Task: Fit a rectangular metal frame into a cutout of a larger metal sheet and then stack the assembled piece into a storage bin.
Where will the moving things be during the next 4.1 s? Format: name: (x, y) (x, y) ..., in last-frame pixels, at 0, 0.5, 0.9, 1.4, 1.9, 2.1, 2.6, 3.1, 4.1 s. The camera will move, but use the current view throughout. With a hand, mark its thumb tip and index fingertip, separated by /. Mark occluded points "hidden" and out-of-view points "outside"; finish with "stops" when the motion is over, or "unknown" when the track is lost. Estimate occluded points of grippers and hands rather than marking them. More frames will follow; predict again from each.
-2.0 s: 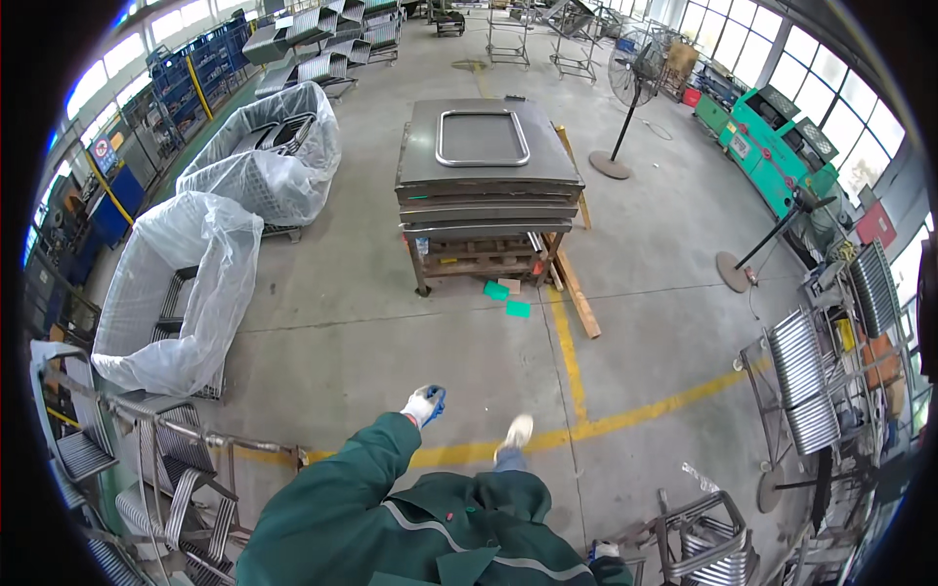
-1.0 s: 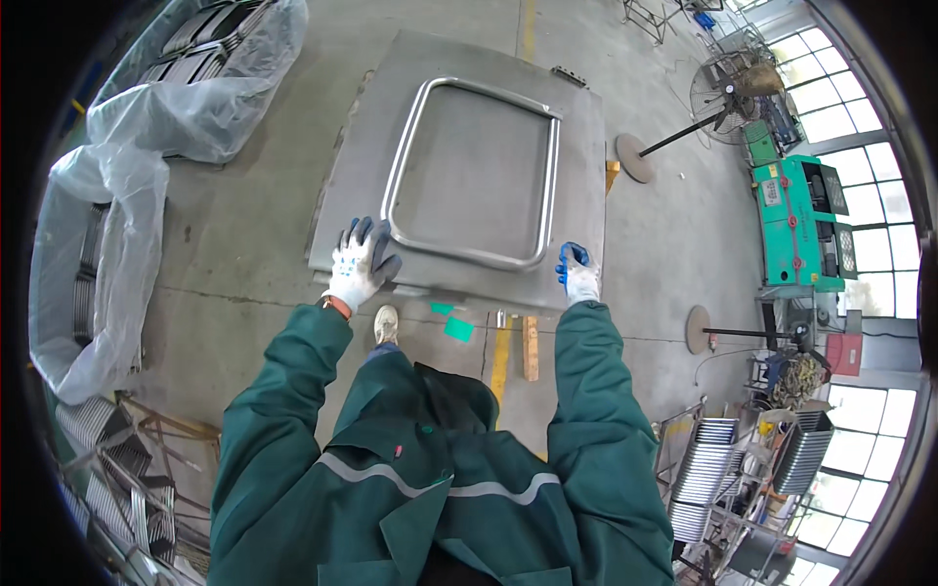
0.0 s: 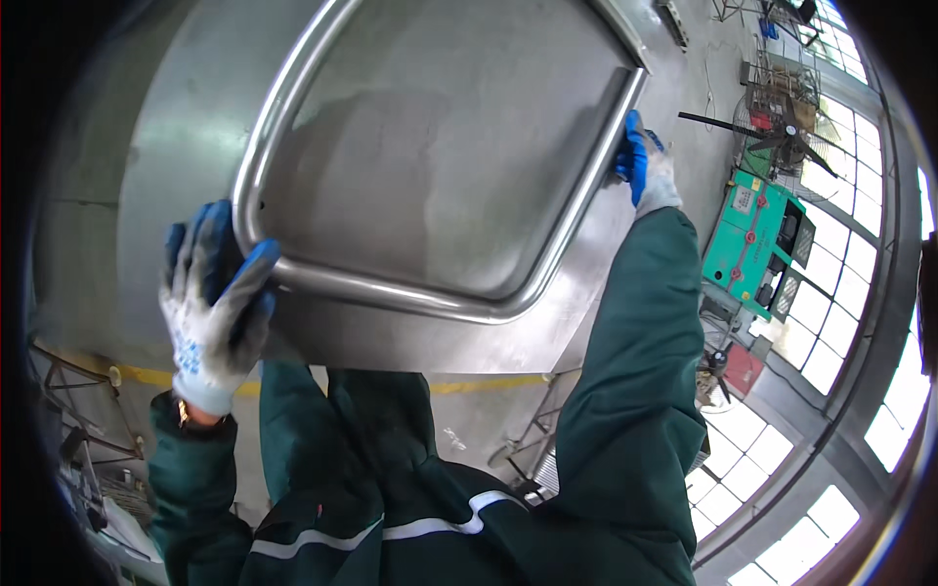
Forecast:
rectangular steel tube frame: (437, 154) (383, 188) (387, 189) (400, 187) (407, 164) (406, 160) (495, 140) (352, 385) (375, 397)
left hand: (259, 297)/(273, 246) (235, 326)/(259, 282) (250, 319)/(269, 274) (261, 326)/(273, 290) (264, 321)/(271, 266) (260, 319)/(269, 263) (253, 286)/(265, 248) (235, 381)/(232, 357) (284, 349)/(282, 343)
right hand: (633, 118)/(622, 137) (655, 121)/(639, 139) (655, 117)/(640, 136) (656, 63)/(665, 53) (654, 104)/(660, 93) (653, 95)/(648, 95) (550, 160)/(575, 157) (372, 409)/(401, 387) (393, 427)/(390, 431)

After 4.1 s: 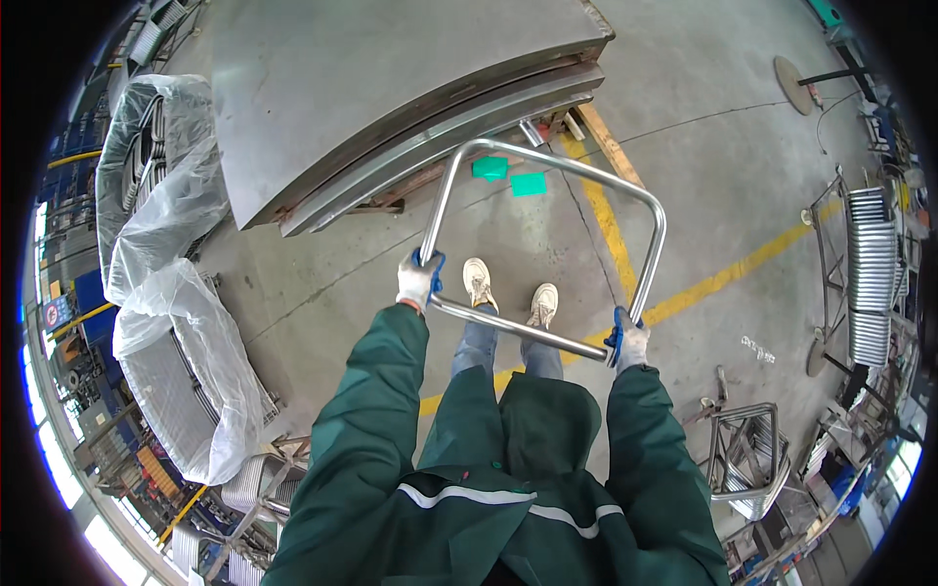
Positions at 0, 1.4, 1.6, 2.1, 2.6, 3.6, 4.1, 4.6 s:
rectangular steel tube frame: (539, 249) (417, 167) (377, 174) (351, 246) (462, 127) (533, 170) hidden hidden
left hand: (438, 259)/(437, 257) (360, 225)/(355, 228) (462, 225)/(461, 231) (486, 229)/(486, 237) (471, 223)/(475, 236) (461, 217)/(467, 238) (751, 114)/(732, 115) (836, 54)/(830, 50)
right hand: (621, 309)/(622, 319) (523, 210)/(530, 219) (548, 230)/(556, 228) (453, 217)/(453, 203) (468, 243)/(464, 230) (725, 250)/(721, 258) (803, 226)/(796, 235) (830, 155)/(825, 161)

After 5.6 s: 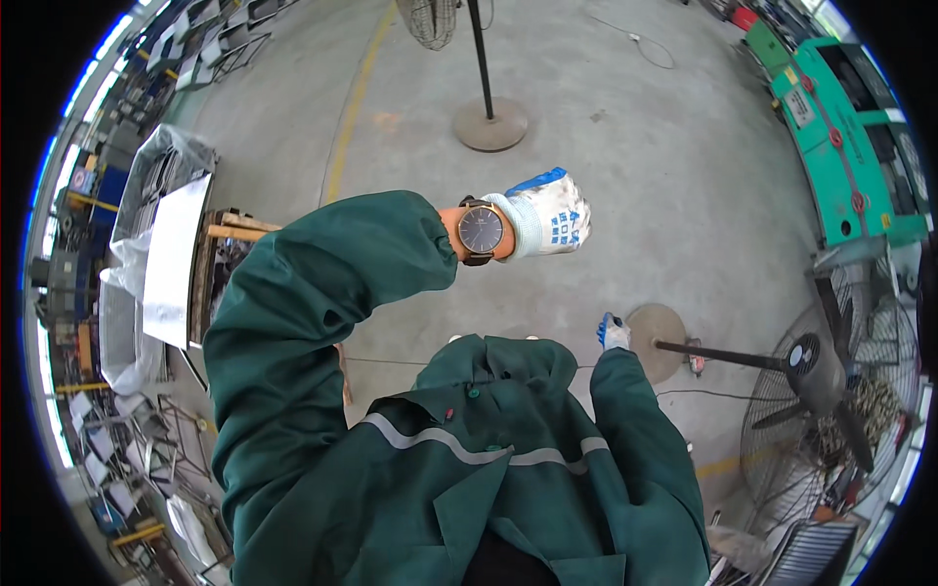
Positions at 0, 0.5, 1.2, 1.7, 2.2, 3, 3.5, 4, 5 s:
left hand: (563, 227)/(567, 227) (553, 189)/(557, 189) (680, 203)/(690, 202) (568, 194)/(566, 198) (679, 245)/(675, 249) (620, 325)/(615, 322) (560, 470)/(560, 465) (440, 538)/(442, 535) (239, 476)/(243, 476)
right hand: (589, 317)/(586, 324) (581, 308)/(579, 316) (621, 366)/(615, 372) (637, 384)/(625, 389) (579, 399)/(574, 402) (477, 464)/(474, 457) (384, 474)/(384, 465) (362, 413)/(367, 405) (267, 407)/(274, 406)

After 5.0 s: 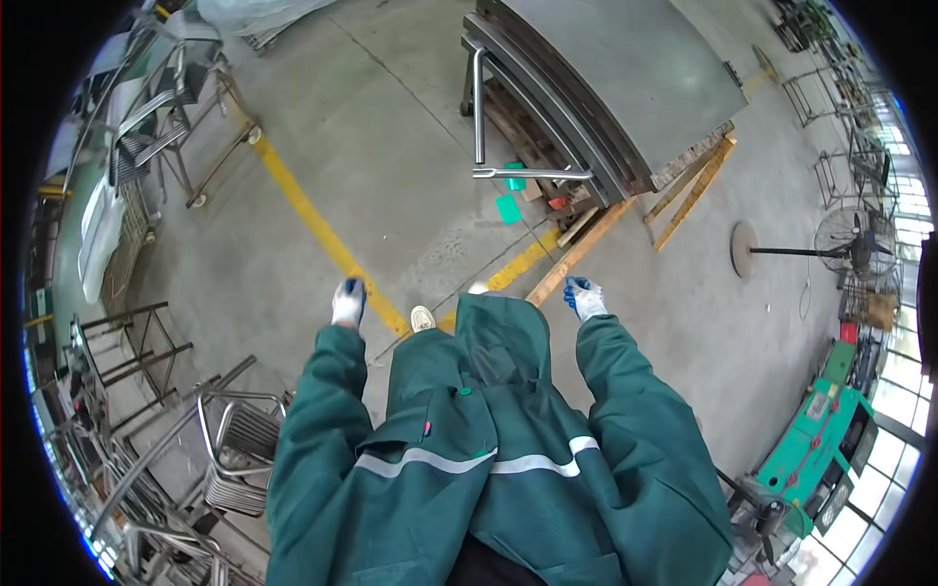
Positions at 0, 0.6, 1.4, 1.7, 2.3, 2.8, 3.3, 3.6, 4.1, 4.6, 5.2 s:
rectangular steel tube frame: (520, 125) (516, 133) (525, 133) (523, 139) (519, 131) (516, 145) (525, 209) (543, 86) (589, 31) (627, 56) (613, 56)
left hand: (359, 286)/(360, 288) (488, 157)/(480, 165) (495, 198)/(486, 195) (483, 211)/(477, 208) (492, 168)/(473, 159) (471, 164)/(463, 163) (456, 145)/(462, 152) (474, 42)/(471, 46) (527, 43)/(530, 51) (553, 37)/(562, 29) (548, 22)/(559, 17)
right hand: (567, 286)/(569, 292) (505, 141)/(510, 140) (480, 125)/(482, 132) (475, 129)/(478, 135) (498, 146)/(502, 147) (536, 186)/(531, 191) (516, 343)/(521, 345) (589, 190)/(599, 193) (576, 74)/(585, 91) (648, 108)/(663, 120) (715, 99)/(715, 112)

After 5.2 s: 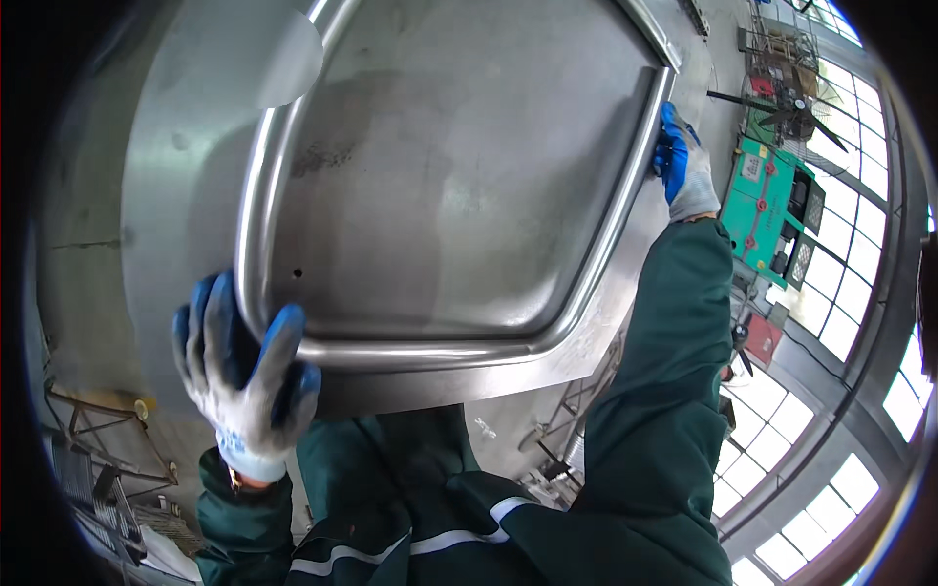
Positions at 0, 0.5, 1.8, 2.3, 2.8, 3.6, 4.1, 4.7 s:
rectangular steel tube frame: (447, 176) (450, 181) (516, 160) (722, 132) (484, 169) (488, 124) (476, 131) (475, 143)
left hand: (307, 367)/(295, 314) (324, 359)/(308, 305) (350, 378)/(375, 345) unknown
right hand: (669, 110)/(659, 116) (660, 54)/(674, 37) (585, 225)/(597, 208) (630, 253)/(620, 230) (577, 222)/(581, 223) (543, 225)/(547, 222) (550, 267)/(551, 261) (539, 323)/(551, 311)

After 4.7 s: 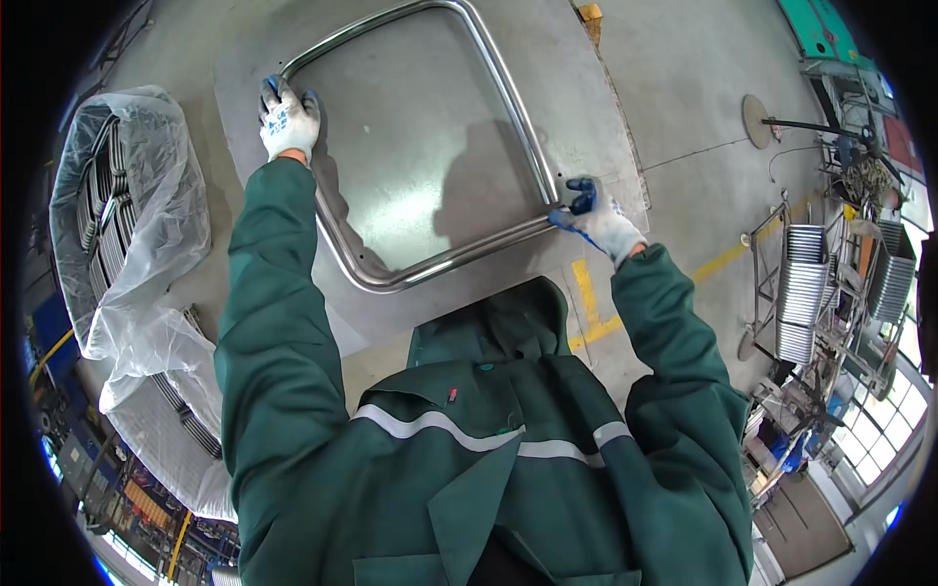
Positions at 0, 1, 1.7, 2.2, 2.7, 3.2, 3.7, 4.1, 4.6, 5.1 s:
rectangular steel tube frame: (418, 146) (413, 134) (424, 139) (422, 133) (410, 135) (400, 147) (213, 335) (126, 283) (110, 198) (85, 167)
left hand: (307, 97)/(276, 80) (402, 234)/(377, 203) (314, 90)/(280, 76) (388, 185)/(369, 157) (416, 230)/(404, 201) (406, 259)/(400, 243) (201, 430)/(182, 425) (100, 349)/(89, 360) (121, 250)/(124, 246) (98, 199)/(101, 196)
right hand: (560, 213)/(577, 198) (536, 147)/(553, 142) (555, 218)/(574, 183) (539, 167)/(556, 144) (525, 136)/(538, 108) (511, 146)/(522, 122) (256, 178)/(238, 162) (181, 215)/(184, 204) (114, 150)/(122, 145) (83, 125)/(86, 125)

